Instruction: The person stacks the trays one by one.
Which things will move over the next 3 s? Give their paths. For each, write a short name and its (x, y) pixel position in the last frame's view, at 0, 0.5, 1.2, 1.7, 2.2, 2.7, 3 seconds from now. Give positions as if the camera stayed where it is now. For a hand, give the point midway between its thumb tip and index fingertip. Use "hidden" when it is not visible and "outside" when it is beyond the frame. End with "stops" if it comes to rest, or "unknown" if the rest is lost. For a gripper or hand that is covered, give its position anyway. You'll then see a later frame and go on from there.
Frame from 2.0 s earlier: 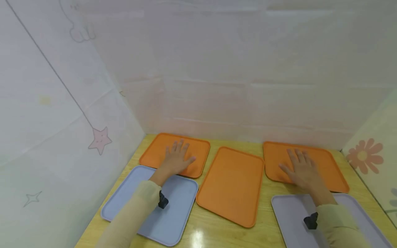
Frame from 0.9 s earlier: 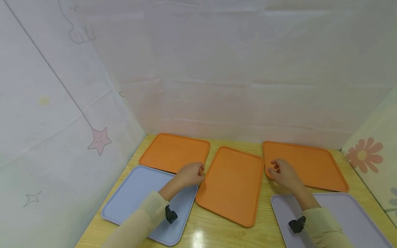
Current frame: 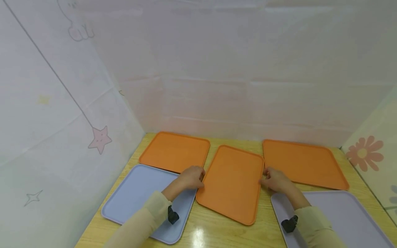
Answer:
left hand: (199, 180) (200, 188) (202, 192) (204, 186) (204, 184) (207, 181) (207, 181)
right hand: (257, 179) (255, 173) (254, 172) (269, 172) (278, 174) (290, 179) (299, 182)

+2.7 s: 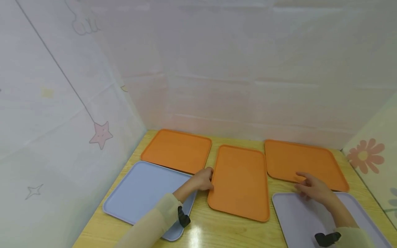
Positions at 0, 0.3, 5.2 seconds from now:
orange plastic tray: (240, 182) (240, 182) (227, 199)
left hand: (209, 179) (209, 180) (232, 168)
right hand: (291, 180) (300, 182) unknown

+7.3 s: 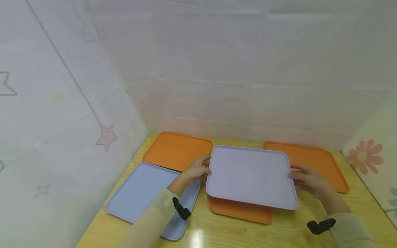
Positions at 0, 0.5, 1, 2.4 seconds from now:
lavender plastic tray: (251, 176) (244, 174) (236, 184) hidden
left hand: (207, 165) (201, 164) (197, 161) unknown
right hand: (283, 170) (277, 169) (271, 162) unknown

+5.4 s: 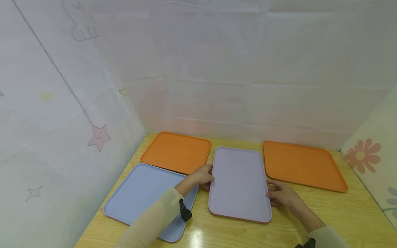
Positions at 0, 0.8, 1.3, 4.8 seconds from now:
right hand: (262, 189) (290, 171) (315, 165) unknown

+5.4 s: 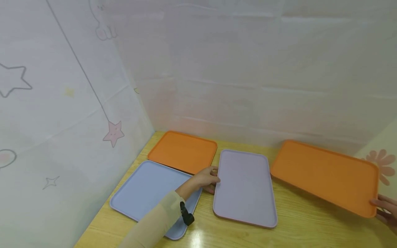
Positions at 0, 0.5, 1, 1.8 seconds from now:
left hand: (215, 175) (216, 172) (222, 166) unknown

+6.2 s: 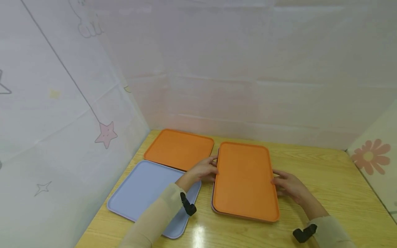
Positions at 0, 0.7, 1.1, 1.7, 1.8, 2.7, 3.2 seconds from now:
left hand: (214, 164) (213, 165) (212, 167) (205, 164) (199, 161) (147, 162) (137, 163)

